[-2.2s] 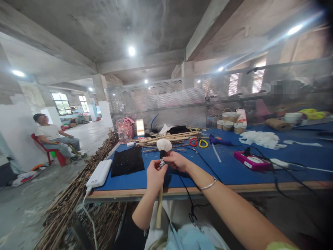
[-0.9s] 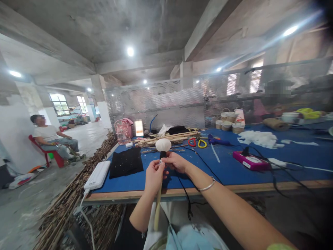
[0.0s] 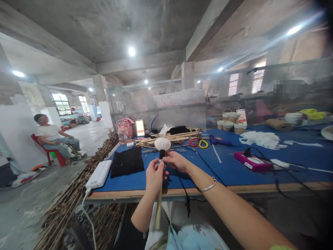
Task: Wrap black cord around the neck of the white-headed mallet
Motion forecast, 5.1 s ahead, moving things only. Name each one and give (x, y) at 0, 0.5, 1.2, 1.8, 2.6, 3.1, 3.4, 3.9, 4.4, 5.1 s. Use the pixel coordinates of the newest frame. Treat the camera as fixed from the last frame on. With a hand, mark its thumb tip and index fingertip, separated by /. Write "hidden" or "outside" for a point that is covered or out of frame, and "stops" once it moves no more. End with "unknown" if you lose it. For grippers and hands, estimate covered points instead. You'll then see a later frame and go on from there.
left hand: (164, 161)/(161, 160) (162, 161)/(157, 160) (164, 161)/(163, 161) (163, 162)/(159, 160) (163, 160)/(164, 162) (162, 162)/(161, 162) (162, 161)/(160, 161) (163, 161)/(166, 165) (165, 166)/(162, 161) (165, 166)/(161, 160)

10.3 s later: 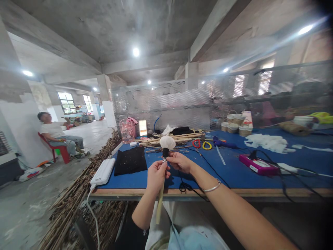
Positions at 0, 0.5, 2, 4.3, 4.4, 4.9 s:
white-headed mallet with bamboo handle: (163, 174) (164, 174) (162, 176) (146, 174) (148, 172) (150, 176)
black cord: (183, 187) (183, 187) (184, 185) hidden (180, 195) (180, 197)
left hand: (167, 161)/(166, 163) (169, 164)/(164, 160) (166, 165)/(166, 165) (147, 157)/(150, 158) (150, 156)/(153, 157) (152, 158)/(155, 160)

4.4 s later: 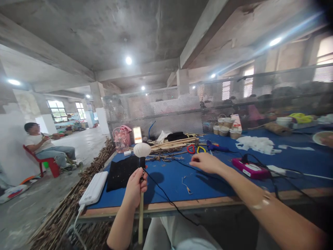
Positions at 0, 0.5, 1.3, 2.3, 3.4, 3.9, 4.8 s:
white-headed mallet with bamboo handle: (142, 186) (144, 189) (145, 185) (145, 191) (144, 188) (147, 191) (156, 183)
black cord: (177, 208) (177, 209) (170, 201) (174, 208) (170, 204) (171, 206) (178, 229)
left hand: (143, 168)/(146, 168) (146, 170)/(149, 171) (146, 170)/(149, 171) (146, 170)/(149, 172) (147, 170)/(150, 172) (150, 172)/(152, 173) (162, 174)/(163, 173)
right hand: (191, 163)/(194, 165) (185, 156)/(187, 157) (175, 158)/(179, 161) stops

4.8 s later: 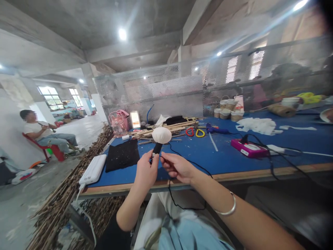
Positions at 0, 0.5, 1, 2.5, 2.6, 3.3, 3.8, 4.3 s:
white-headed mallet with bamboo handle: (153, 163) (156, 172) (156, 176) (159, 165) (158, 164) (164, 168) (156, 165) (151, 169)
black cord: (174, 203) (177, 201) (178, 202) (181, 201) (181, 201) (183, 197) (183, 195) (184, 187)
left hand: (159, 155)/(160, 154) (164, 161)/(157, 161) (162, 164)/(157, 164) (163, 160)/(160, 160) (163, 161)/(160, 160) (168, 164)/(165, 160) (160, 157)/(158, 155) (151, 152)/(154, 154)
right hand: (161, 152)/(165, 161) (163, 156)/(173, 166) (162, 161)/(172, 172) (166, 156)/(170, 161) (166, 156)/(170, 161) (165, 158)/(165, 156) (159, 153)/(166, 160) (162, 149)/(169, 152)

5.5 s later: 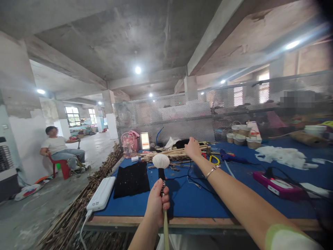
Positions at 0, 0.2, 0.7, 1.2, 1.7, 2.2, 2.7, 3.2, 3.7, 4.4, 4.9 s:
white-headed mallet with bamboo handle: (163, 194) (162, 192) (164, 176) (165, 184) (167, 190) (167, 198) (166, 197) (167, 199) (167, 195) (164, 198) (167, 195)
black cord: (187, 175) (173, 182) (192, 183) (220, 184) (220, 184) (219, 185) (218, 185) (219, 185) (218, 184) (217, 183) (220, 185)
left hand: (163, 178)/(165, 181) (165, 173)/(165, 180) (166, 154)/(166, 159) (168, 166)/(163, 169) (169, 171)/(169, 178) (170, 179)/(164, 180) (168, 179)/(162, 179) (165, 179)/(168, 180) (173, 180)/(165, 177) (165, 179)/(162, 180) (169, 178)/(169, 180)
right hand: (183, 147)/(184, 144) (170, 149)/(166, 155) (168, 157)/(173, 163) (169, 162)/(178, 169) (170, 167)/(178, 174) (169, 169)/(178, 176) (168, 171)/(177, 177) (165, 171)/(169, 179) (164, 172)/(173, 177) (163, 175)/(167, 182) (164, 174)/(167, 175)

